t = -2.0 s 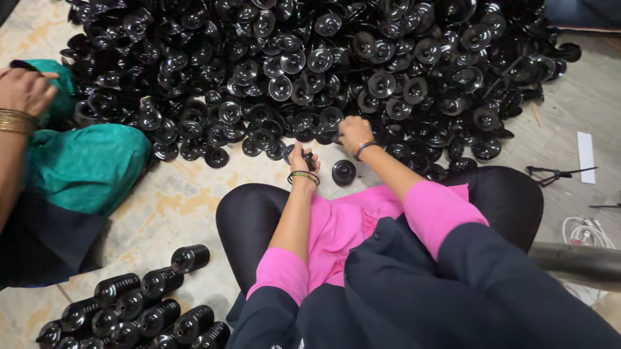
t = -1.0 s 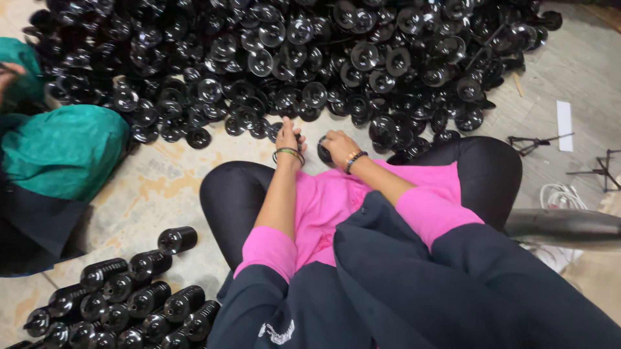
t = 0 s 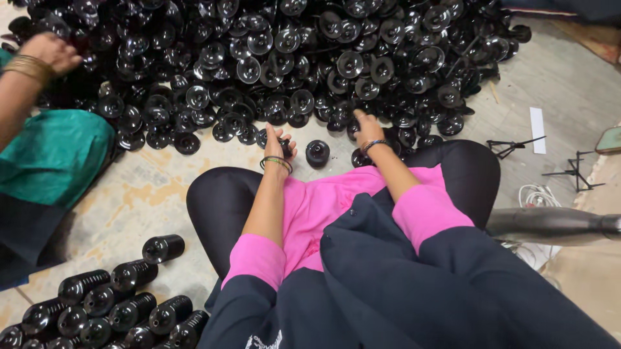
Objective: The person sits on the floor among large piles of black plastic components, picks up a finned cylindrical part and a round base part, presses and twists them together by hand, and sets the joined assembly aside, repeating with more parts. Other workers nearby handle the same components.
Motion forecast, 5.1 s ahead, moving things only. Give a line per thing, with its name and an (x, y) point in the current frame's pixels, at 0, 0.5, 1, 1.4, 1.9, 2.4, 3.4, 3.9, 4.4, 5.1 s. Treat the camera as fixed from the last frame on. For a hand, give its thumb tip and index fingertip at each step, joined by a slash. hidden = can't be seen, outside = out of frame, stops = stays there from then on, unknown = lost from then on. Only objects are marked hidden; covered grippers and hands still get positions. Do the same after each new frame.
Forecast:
stack of black plastic discs: (317, 153) (317, 153) (317, 153) (317, 153) (317, 153) (313, 155) (321, 136) stops
small bunch of black plastic discs: (285, 147) (305, 147) (274, 134) (296, 143) (315, 133) hidden hidden hidden hidden hidden
left hand: (266, 119)/(283, 126) (302, 123)/(307, 125) (282, 114)/(273, 113) (276, 120)/(302, 119) (269, 120)/(283, 125) (288, 123)/(305, 138) (317, 155)/(296, 129) (319, 156)/(301, 127) (320, 156)/(301, 128) (306, 146)/(297, 133)
right hand: (350, 131)/(351, 106) (314, 136)/(313, 128) (327, 118)/(327, 115) (307, 143)/(304, 139) (323, 137)/(320, 132) (318, 152)/(312, 150) (339, 133)/(339, 126) (334, 135)/(340, 123) (328, 141)/(340, 122) (325, 147)/(335, 122)

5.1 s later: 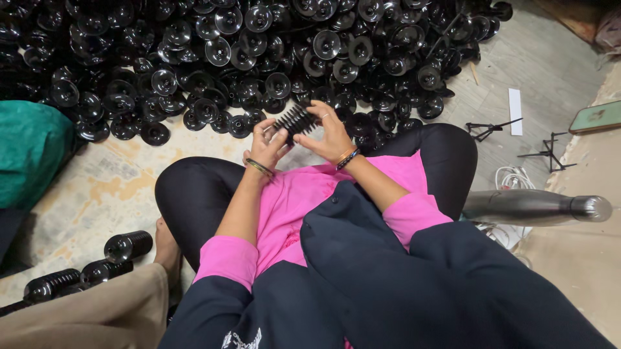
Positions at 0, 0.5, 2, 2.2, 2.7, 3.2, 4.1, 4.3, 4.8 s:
stack of black plastic discs: (296, 122) (302, 126) (164, 281) (178, 304) (174, 265) (119, 218) (110, 230) stops
left hand: (282, 133)/(273, 119) (293, 140)/(281, 120) (185, 268)/(152, 277) (190, 285)/(166, 305) (190, 251)/(152, 261) (131, 200)/(101, 231) (258, 122)/(270, 117) (243, 110)/(255, 114) (262, 113)/(286, 112)
right hand: (302, 134)/(311, 107) (324, 119)/(321, 109) (308, 169)/(313, 169) (308, 169)/(313, 169) (308, 169)/(311, 168) (307, 170)/(309, 167) (298, 129)/(297, 124) (291, 142)/(286, 126) (294, 122)/(294, 117)

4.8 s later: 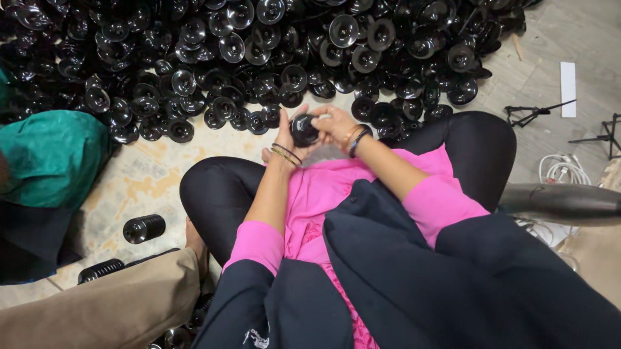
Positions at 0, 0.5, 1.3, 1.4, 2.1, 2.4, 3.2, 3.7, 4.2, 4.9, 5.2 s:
stack of black plastic discs: (304, 130) (298, 135) (295, 132) (300, 132) (297, 129) (304, 132) (314, 134) (327, 143) (327, 145) stops
black plastic disc: hidden hidden (335, 116) (323, 111) hidden hidden hidden hidden hidden hidden hidden
left hand: (279, 109)/(304, 106) (282, 110)/(303, 107) (282, 107)/(299, 112) (285, 107)/(304, 113) (303, 111)/(300, 111) (292, 108)/(305, 113) (321, 127)/(315, 115) (312, 128)/(303, 122) (295, 123)/(303, 119) (303, 122)/(307, 123) (315, 131)/(318, 137)
right hand: (312, 116)/(311, 111) (306, 135)/(300, 127) (333, 110)/(339, 103) (325, 111)/(329, 106) (340, 108)/(344, 92) (323, 116)/(325, 108) (320, 130)/(318, 126) (364, 100)/(364, 90) (311, 151)/(310, 139) (326, 144)/(325, 143) (329, 147)/(324, 144)

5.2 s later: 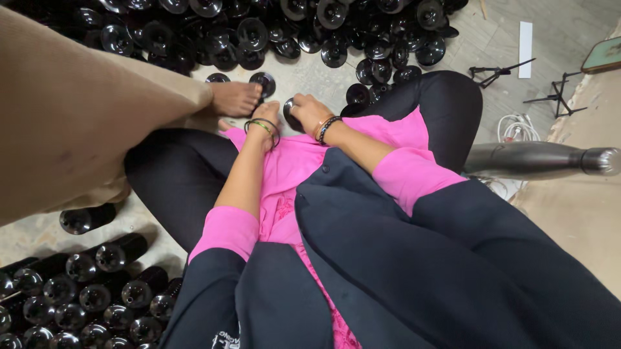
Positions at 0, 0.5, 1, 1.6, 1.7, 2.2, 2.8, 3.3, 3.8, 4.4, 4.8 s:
stack of black plastic discs: (293, 114) (294, 113) (297, 111) (297, 111) (297, 111) (297, 111) (278, 119) (283, 113) (296, 110) stops
left hand: (280, 96)/(283, 102) (282, 102)/(285, 100) (279, 98)/(280, 95) (282, 96)/(279, 93) (285, 93)/(282, 93) (271, 105)/(271, 102) (265, 101)/(278, 100) (270, 92)/(270, 86) (254, 88)/(248, 84) (279, 91)/(271, 87) (293, 98)/(298, 97)
right hand: (296, 113)/(290, 110) (291, 112)/(289, 102) (340, 112)/(345, 95) (335, 113)/(341, 103) (335, 114)/(340, 102) (334, 104)/(331, 79) (279, 115)/(277, 99) (286, 121)/(283, 87) (297, 120)/(286, 92) (293, 124)/(281, 97) (293, 125)/(285, 99)

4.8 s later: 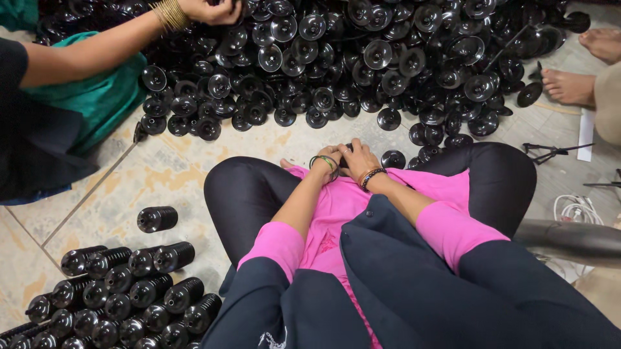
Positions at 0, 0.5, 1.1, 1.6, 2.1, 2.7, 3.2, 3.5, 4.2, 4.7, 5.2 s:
stack of black plastic discs: (345, 157) (346, 155) (341, 142) (336, 139) (334, 139) (335, 138) (345, 159) stops
small bunch of black plastic discs: hidden hidden hidden hidden hidden hidden hidden hidden (288, 100) (268, 87) (314, 137)
left hand: (347, 148)/(352, 148) (347, 153)/(350, 152) (330, 126)/(343, 130) (326, 122)/(331, 125) (319, 120)/(332, 123) (323, 121)/(332, 121) (323, 125)/(308, 125) (305, 110)/(289, 92) (303, 115)/(296, 89) (278, 82)/(254, 70) (324, 136)/(316, 127)
right hand: (343, 172)/(340, 148) (343, 170)/(342, 146) (336, 158)/(345, 121) (349, 137)/(350, 128) (343, 141)/(348, 131) (338, 144)/(350, 127) (339, 169)/(336, 142) (344, 172)/(345, 141) (348, 180)/(338, 153) (346, 174)/(342, 145) (324, 148)/(320, 128)

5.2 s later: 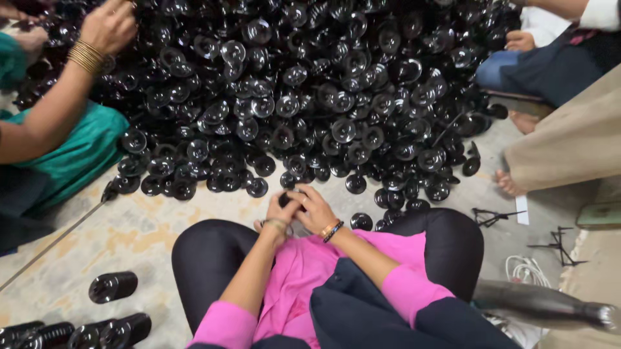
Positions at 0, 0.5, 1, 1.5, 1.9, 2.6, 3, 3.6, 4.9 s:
small bunch of black plastic discs: (287, 200) (297, 199) (296, 196) (299, 197) (307, 195) hidden hidden hidden hidden
left hand: (297, 198)/(289, 190) (284, 183)/(305, 184) (290, 183)/(299, 187) (294, 188)/(300, 184) (303, 190)/(309, 190) (305, 194)/(310, 200) (305, 224)/(302, 221) (302, 222)/(296, 217) (322, 235)/(317, 203)
right hand: (296, 211)/(293, 192) (299, 205)/(299, 191) (320, 188)/(320, 184) (314, 197)/(309, 191) (318, 194)/(312, 188) (327, 216)/(324, 211) (320, 222)/(319, 216) (307, 199)/(313, 191) (322, 214)/(320, 213)

